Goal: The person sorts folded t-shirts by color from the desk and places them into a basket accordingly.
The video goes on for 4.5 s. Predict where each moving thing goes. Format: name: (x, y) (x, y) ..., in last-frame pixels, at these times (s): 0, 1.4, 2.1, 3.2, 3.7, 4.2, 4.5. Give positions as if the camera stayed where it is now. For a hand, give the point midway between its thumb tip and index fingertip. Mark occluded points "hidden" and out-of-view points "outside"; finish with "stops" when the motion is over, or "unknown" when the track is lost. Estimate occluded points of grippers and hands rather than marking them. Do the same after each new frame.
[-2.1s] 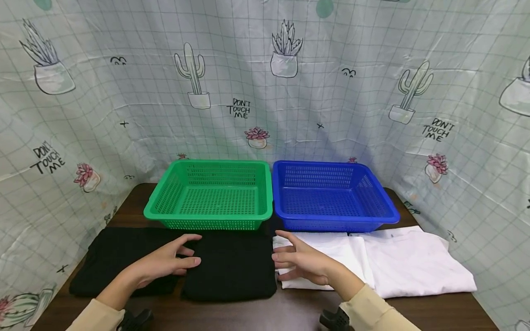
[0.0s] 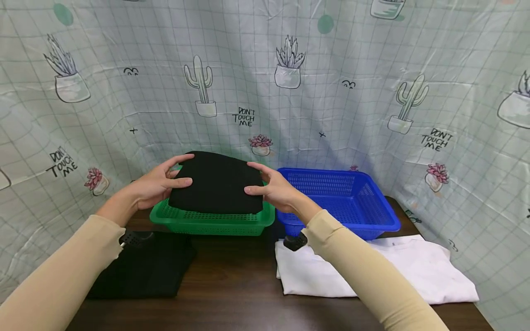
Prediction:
folded black t-shirt: (217, 183) (215, 200) (218, 204) stops
left hand: (195, 167) (203, 190) (206, 196) (204, 192) (191, 179) (135, 210) (122, 234)
right hand: (249, 176) (239, 193) (241, 199) (243, 193) (246, 185) (222, 223) (201, 244)

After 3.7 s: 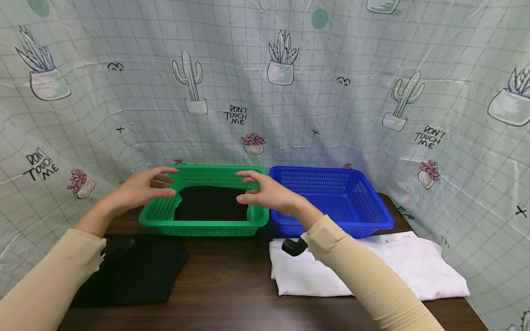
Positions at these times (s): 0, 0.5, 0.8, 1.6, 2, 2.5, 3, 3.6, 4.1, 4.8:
folded black t-shirt: (132, 269) (132, 269) (132, 269) (125, 271) (123, 272) (120, 271) (124, 247) (200, 190) (208, 192) (210, 200)
left hand: (181, 181) (123, 214) (109, 239) (110, 253) (112, 253) (108, 246) (106, 221) (177, 174) (190, 178) (194, 188)
right hand: (238, 186) (214, 226) (193, 248) (175, 252) (167, 252) (163, 254) (179, 226) (234, 180) (239, 182) (238, 188)

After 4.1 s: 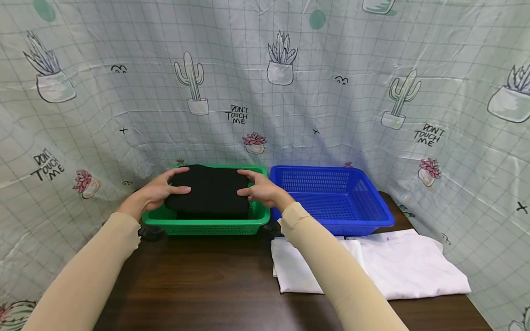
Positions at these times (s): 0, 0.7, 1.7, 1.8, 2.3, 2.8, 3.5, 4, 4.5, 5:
folded black t-shirt: (210, 190) (211, 198) stops
folded white t-shirt: (311, 268) (311, 268) (311, 268) (311, 268) (311, 268) (311, 268) (311, 268) (323, 257) (320, 258) (314, 258)
left hand: (192, 177) (197, 187) (198, 196) (199, 196) (198, 194) (212, 181) (266, 235) (282, 249) (286, 252) (287, 253)
right hand: (240, 181) (239, 187) (235, 195) (235, 195) (235, 192) (281, 192) (361, 243) (350, 249) (342, 247) (332, 249)

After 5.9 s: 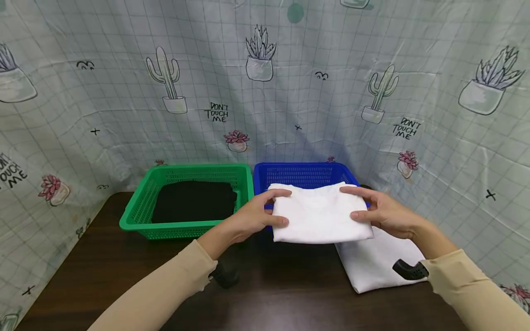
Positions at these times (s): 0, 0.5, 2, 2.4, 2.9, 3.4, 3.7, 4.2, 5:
folded white t-shirt: (320, 213) (315, 187) (306, 200) stops
folded white t-shirt: (385, 257) (385, 257) (385, 257) (385, 257) (385, 257) (385, 257) (385, 257) (384, 253) (373, 258)
left hand: (292, 207) (291, 182) (288, 199) (287, 201) (295, 186) (328, 207) (344, 237) (346, 248) (351, 251)
right hand: (347, 202) (337, 180) (322, 195) (322, 197) (335, 189) (393, 213) (403, 230) (403, 243) (391, 243)

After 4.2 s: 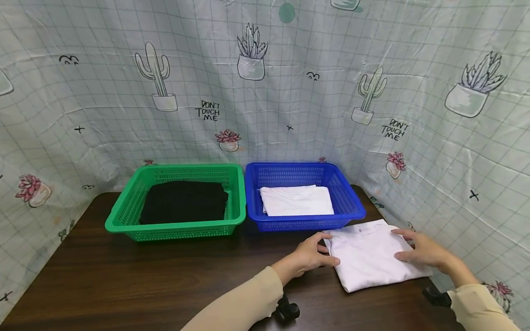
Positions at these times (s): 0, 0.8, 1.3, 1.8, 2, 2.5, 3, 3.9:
folded white t-shirt: (373, 256) (365, 259) (369, 257) (356, 223) (342, 203) (309, 185) (300, 190) (298, 197)
left hand: (337, 248) (341, 251) (344, 250) (329, 212) (315, 193) (288, 177) (280, 184) (278, 193)
right hand: (392, 242) (380, 243) (387, 235) (384, 205) (370, 189) (336, 173) (323, 180) (316, 191)

